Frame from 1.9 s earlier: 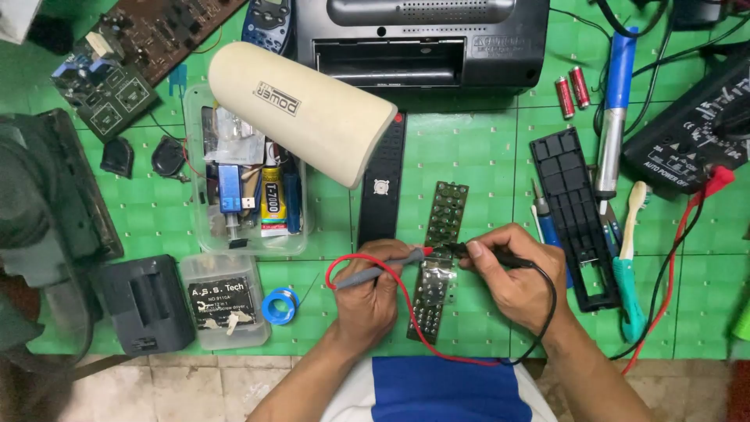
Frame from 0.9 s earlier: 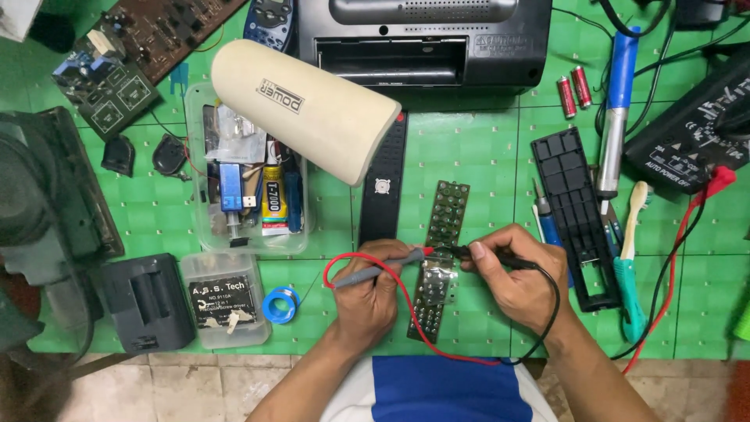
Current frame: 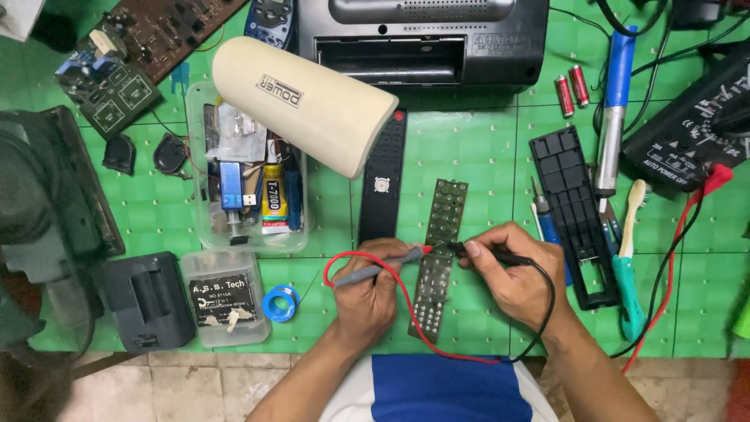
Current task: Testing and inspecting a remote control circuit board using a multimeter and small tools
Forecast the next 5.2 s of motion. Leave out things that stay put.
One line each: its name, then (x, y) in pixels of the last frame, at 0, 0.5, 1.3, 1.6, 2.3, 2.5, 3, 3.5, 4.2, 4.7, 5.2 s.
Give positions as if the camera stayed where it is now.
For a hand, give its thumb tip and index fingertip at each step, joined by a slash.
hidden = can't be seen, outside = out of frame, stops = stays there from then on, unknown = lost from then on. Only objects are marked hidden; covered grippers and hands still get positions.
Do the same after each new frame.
right hand: (470, 239)/(470, 248) (472, 237)/(472, 247) (477, 236)/(477, 248) (491, 238)/(489, 249) (477, 240)/(479, 248) (475, 241)/(477, 247) (474, 240)/(475, 248) (475, 240)/(476, 247) (477, 240)/(477, 249) stops

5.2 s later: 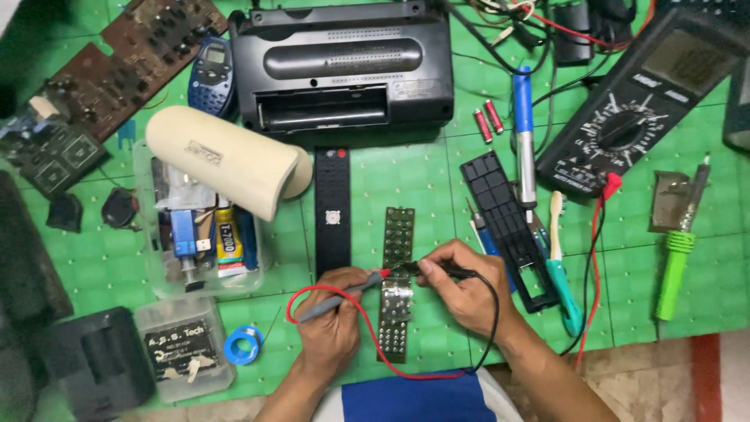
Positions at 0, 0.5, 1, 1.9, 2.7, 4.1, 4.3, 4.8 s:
red and gray multimeter probe: (342, 297) (342, 297) (343, 297) (342, 297) (338, 301) (305, 303) (306, 295) (307, 286)
black multimeter probe: (435, 270) (434, 270) (433, 271) (434, 271) (437, 271) (450, 266) (451, 272) (456, 271)
left hand: (353, 292)/(363, 279) (353, 291)/(362, 279) (355, 293)/(362, 280) (354, 292)/(361, 281) (351, 296)/(357, 284) (288, 342)/(312, 296) (298, 319)/(311, 285) (292, 297)/(305, 276)
right hand: (424, 264)/(425, 266) (422, 265)/(424, 266) (422, 265)/(424, 267) (421, 266)/(424, 269) (427, 263)/(429, 265) (486, 294)/(447, 261) (498, 299)/(454, 268) (487, 304)/(481, 286)

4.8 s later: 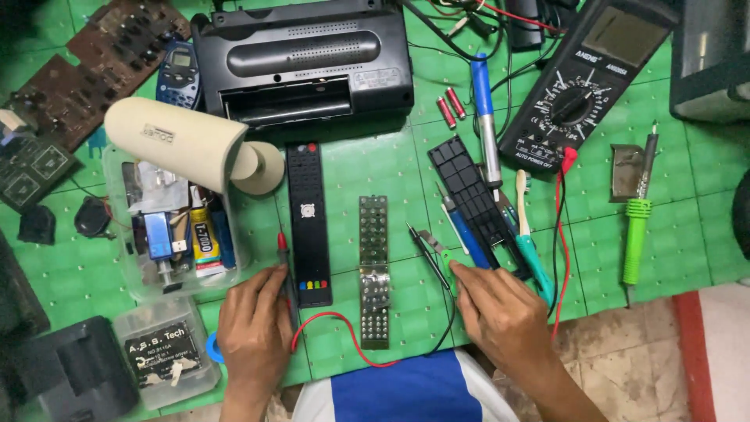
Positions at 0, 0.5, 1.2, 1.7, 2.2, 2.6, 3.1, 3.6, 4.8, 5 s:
green remote control circuit board: (374, 272) (374, 272) (374, 272) (374, 272) (374, 272) (374, 272) (373, 271) (374, 271) (388, 287) (383, 287)
small thin metal tool: hidden hidden hidden hidden hidden hidden (487, 181) (425, 244) (433, 263) (433, 266)
left hand: (273, 290)/(284, 268) (252, 296)/(245, 286) (247, 312)/(243, 303) (261, 314)/(259, 304) (334, 305)/(333, 285) (349, 275)/(344, 277) (342, 272)/(349, 261) (358, 255)/(357, 258) (370, 267)/(389, 261) (367, 271)/(395, 262)
right hand: (463, 281)/(455, 264) (539, 263)/(545, 253) (515, 264)/(517, 250) (490, 208)/(484, 200) (482, 185)/(485, 181) (477, 190)/(488, 191) (484, 187)/(493, 185) (419, 254)/(415, 245) (426, 266)/(432, 258) (425, 268)/(431, 262)

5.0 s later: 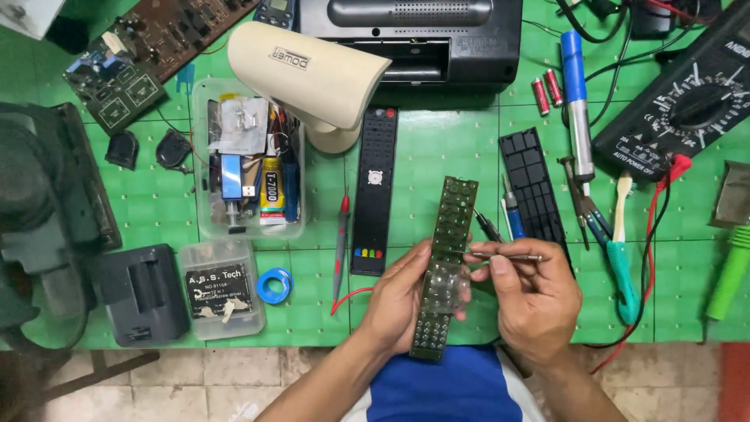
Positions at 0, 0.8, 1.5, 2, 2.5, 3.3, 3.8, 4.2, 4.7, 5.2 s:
small thin metal tool: (506, 257) (483, 256) stops
right hand: (498, 257)/(505, 252) (476, 257)/(483, 249) (471, 259)/(474, 254) stops

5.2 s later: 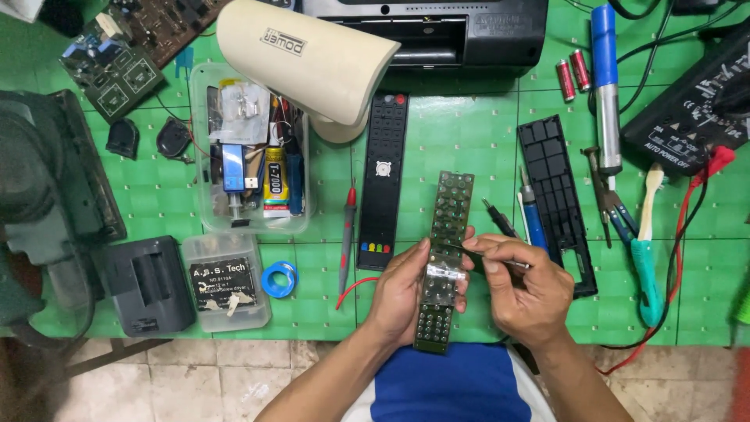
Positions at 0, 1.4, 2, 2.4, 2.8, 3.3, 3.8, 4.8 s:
left hand: (429, 240)/(469, 231) (428, 240)/(467, 230) (431, 238)/(462, 246) stops

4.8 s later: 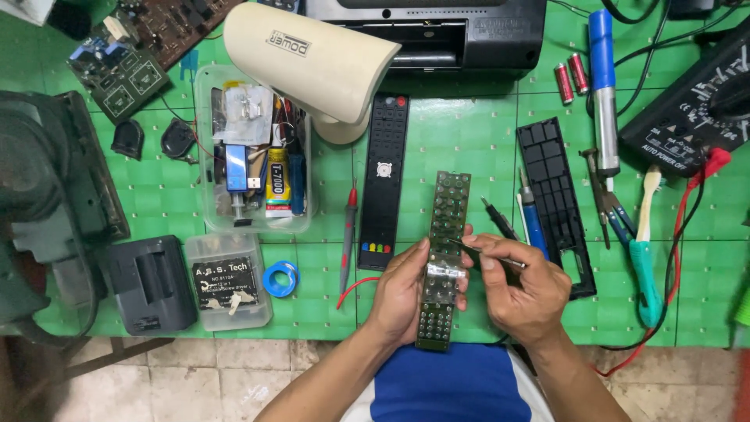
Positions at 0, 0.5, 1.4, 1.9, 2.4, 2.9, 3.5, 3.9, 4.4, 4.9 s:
left hand: (429, 240)/(461, 248) (429, 238)/(461, 247) (428, 239)/(464, 233) (427, 239)/(463, 238) (426, 239)/(462, 242) (426, 239)/(464, 235) (427, 238)/(462, 241) (429, 242)/(465, 239) (430, 242)/(466, 247) (430, 242)/(463, 248)
right hand: (484, 250)/(487, 253) (480, 250)/(484, 255) (502, 252)/(504, 253) (497, 250)/(499, 254) (496, 247)/(496, 252) (504, 248)/(505, 251) (503, 248)/(503, 249) (487, 257)/(488, 250) (475, 253)/(475, 251) (474, 250)/(473, 250)

